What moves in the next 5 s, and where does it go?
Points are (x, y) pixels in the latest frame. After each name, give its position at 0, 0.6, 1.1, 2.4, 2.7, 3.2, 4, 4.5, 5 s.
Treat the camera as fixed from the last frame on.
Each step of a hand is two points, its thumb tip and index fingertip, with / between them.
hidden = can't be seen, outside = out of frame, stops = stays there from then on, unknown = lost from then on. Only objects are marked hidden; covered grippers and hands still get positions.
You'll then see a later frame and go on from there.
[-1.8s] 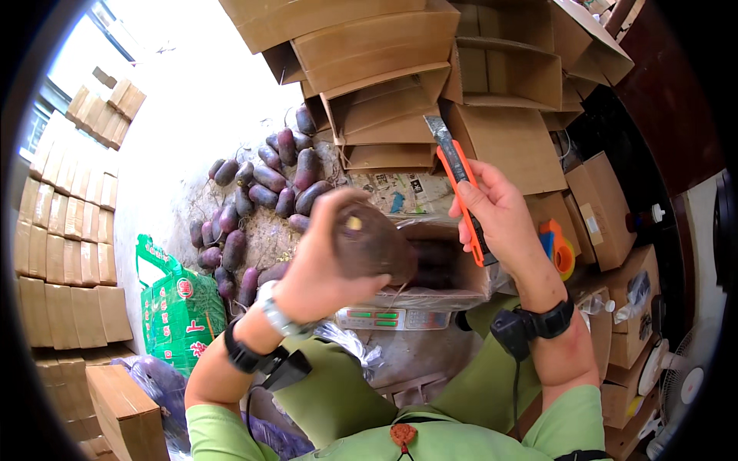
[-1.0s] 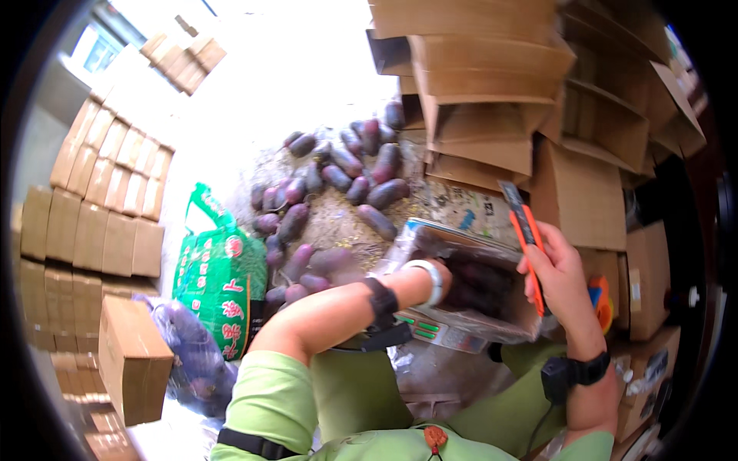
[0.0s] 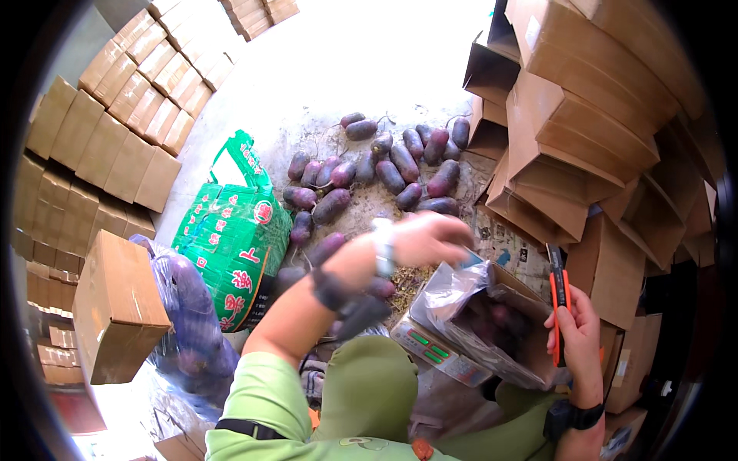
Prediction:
orange utility knife: (559, 302) (541, 296) (532, 303) (480, 340) (453, 326) (482, 298) (588, 307) (579, 305) (553, 301)
dark purple radish: (302, 227) (302, 227) (312, 215) (501, 310) (489, 294) (387, 278) (529, 316) hidden hidden
left hand: (457, 259)/(464, 248) (313, 232)/(293, 219) (315, 237)/(296, 233) (420, 310)/(431, 256) (404, 279)/(404, 232) (342, 254)/(335, 230) (476, 331)/(476, 323) (488, 284)/(507, 265) (321, 301)/(320, 292)
right hand: (560, 309)/(559, 286) (540, 305)/(543, 285) (532, 309)/(534, 290) (483, 344)/(467, 319) (456, 315)/(438, 308) (480, 302)/(472, 294) (595, 314)/(588, 290) (584, 310)/(577, 291) (558, 304)/(552, 286)

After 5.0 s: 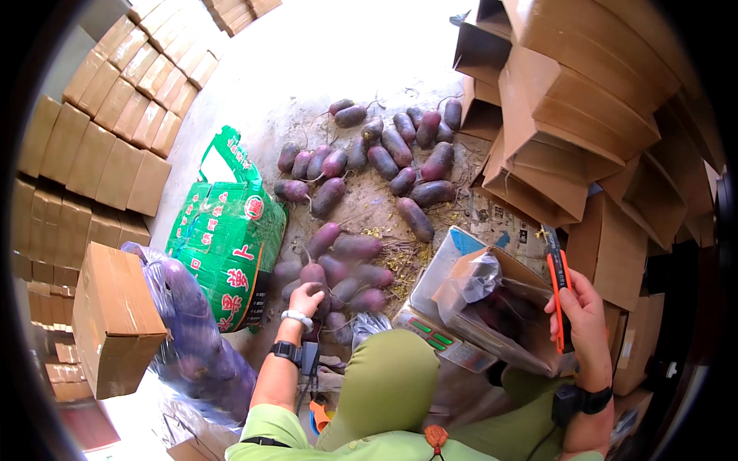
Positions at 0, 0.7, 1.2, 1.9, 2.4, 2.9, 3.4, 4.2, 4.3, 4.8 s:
orange utility knife: (558, 285) (547, 278) (548, 281) (557, 272) (557, 277) (536, 294) (437, 308) (383, 315) (366, 312) (366, 288)
long purple radish: (415, 219) (415, 219) (415, 219) (415, 219) (415, 219) (420, 217) (369, 258) (339, 247) (331, 244) (313, 248)
small purple radish: (402, 181) (402, 181) (402, 181) (401, 182) (360, 219) stops
left hand: (321, 292)/(319, 283) (317, 210)/(309, 189) (392, 192)/(376, 184) (401, 193)/(376, 183) (402, 212)/(405, 194) (412, 232)/(417, 207) (376, 290)/(375, 237) (343, 265)/(320, 226) (332, 258)/(310, 223) (328, 261)/(313, 236)
right hand: (564, 288)/(556, 269) (550, 280)/(547, 263) (551, 286)/(548, 268) (561, 277)/(558, 266) (560, 281)/(557, 270) (540, 306)/(535, 284) (445, 316)/(430, 292) (377, 308)/(362, 291) (367, 297)/(351, 292) (363, 277)/(356, 280)

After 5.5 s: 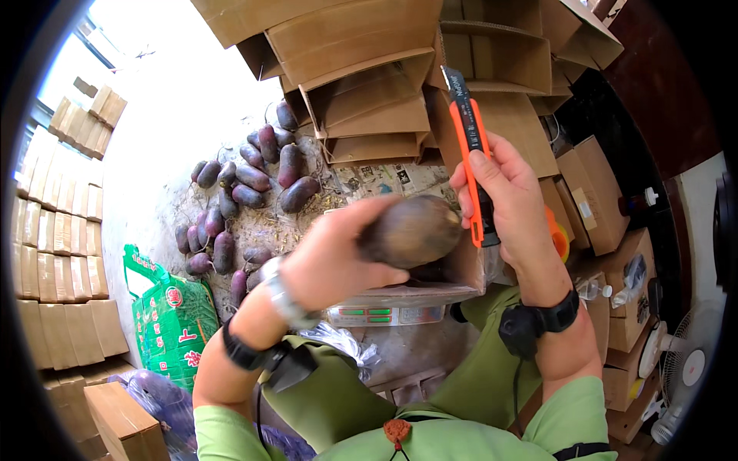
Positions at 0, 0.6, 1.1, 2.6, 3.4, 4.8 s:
orange utility knife: (470, 156) (472, 169) (434, 186) (401, 209) (414, 207) (406, 214)
long purple radish: (409, 232) (429, 262) hidden hidden hidden hidden
reddish purple radish: (239, 287) (239, 287) (239, 287) (239, 287) (239, 287) (234, 270)
left hand: (399, 276)/(402, 202) (428, 268)/(439, 221) (219, 336)/(215, 327) (272, 288)/(268, 261) (230, 303)/(223, 297) (242, 277)/(227, 264)
right hand: (473, 150)/(460, 133) (480, 169)/(467, 148) (433, 188)/(425, 170) (407, 217)/(402, 196) (418, 214)/(412, 196) (409, 223)/(403, 203)

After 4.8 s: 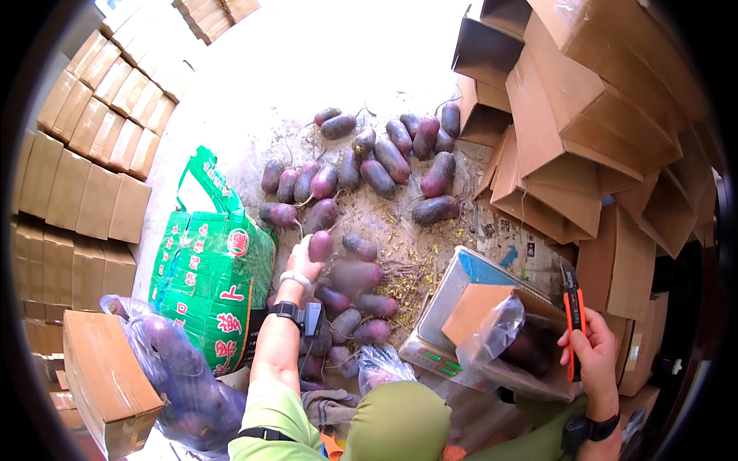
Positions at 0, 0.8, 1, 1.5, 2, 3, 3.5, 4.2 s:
orange utility knife: (573, 319) (578, 305) (581, 306) (563, 329) (458, 381) (395, 375) (397, 342) (490, 286)
plump purple radish: (377, 177) (377, 177) (375, 177) (386, 226) (360, 310) (322, 293) (330, 301) (313, 311)
left hand: (325, 258)/(313, 234) (383, 180)/(360, 176) (392, 182)/(364, 188) (377, 229)/(374, 204) (322, 294)/(356, 276) (285, 291)/(313, 259) (295, 289)/(319, 269) (277, 302)/(307, 282)
right hand: (574, 331)/(572, 307) (577, 317)/(576, 298) (581, 316)/(580, 294) (564, 343)/(560, 318) (465, 403)/(456, 375) (394, 380)/(378, 355) (420, 356)/(403, 326) (499, 306)/(502, 262)

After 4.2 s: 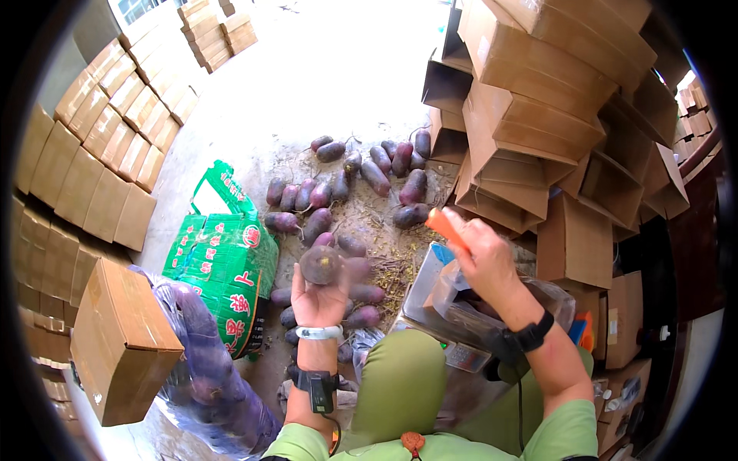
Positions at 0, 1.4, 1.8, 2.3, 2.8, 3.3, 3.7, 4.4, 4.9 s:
orange utility knife: (445, 229) (488, 258) (441, 233) (557, 227) (583, 249) (614, 255) (567, 356) hidden hidden
plump purple radish: (322, 266) (437, 251) (398, 252) (428, 251) (476, 295) (477, 287) stops
clear plastic liner bag: (496, 309) (496, 309) (496, 309) (496, 309) (496, 309) (496, 309) (496, 309) (500, 304) (512, 305)
left hand: (293, 263)/(316, 248) (440, 272)/(437, 218) (409, 276)/(393, 224) (429, 292)/(425, 212) (465, 297)/(483, 278) (466, 258)/(475, 233) (436, 235)/(431, 217) (429, 275)/(424, 234) (440, 244)/(443, 243)
right hand: (455, 246)/(450, 211) (500, 274)/(500, 242) (462, 242)/(450, 216) (554, 241)/(555, 220) (582, 263)/(584, 246) (609, 269)/(607, 261) (569, 352)/(565, 354) (511, 391)/(506, 391) (582, 342)/(579, 339)

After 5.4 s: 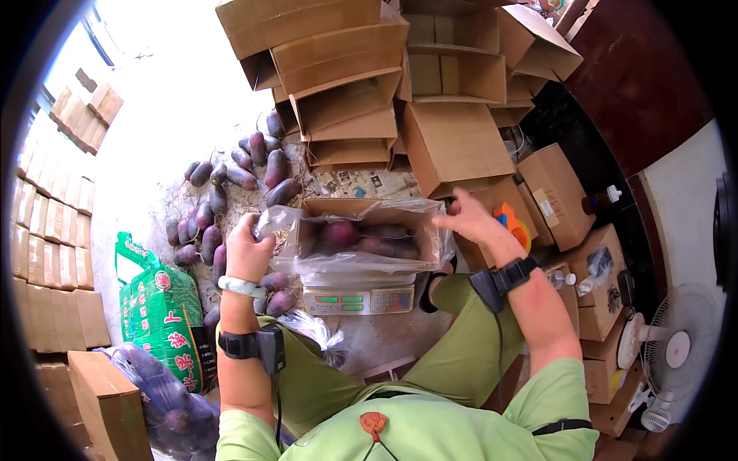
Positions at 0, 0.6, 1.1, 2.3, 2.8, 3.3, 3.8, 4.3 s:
clear plastic liner bag: (361, 240) (355, 237) (351, 248) (370, 239) (365, 240) (373, 241) (377, 244) (365, 236)
left hand: (268, 231)/(263, 219) (285, 202)/(320, 191) (328, 244)/(337, 227) (326, 205)/(332, 210) (337, 218)/(341, 217) (348, 222)/(336, 209) (357, 234)/(351, 218) (232, 362)/(228, 359)
right hand: (438, 214)/(445, 200) (357, 176)/(339, 193) (319, 183)/(309, 203) (405, 214)/(395, 221) (364, 211)/(363, 219) (411, 256)/(411, 256) (404, 231)/(396, 223) (429, 203)/(422, 195)

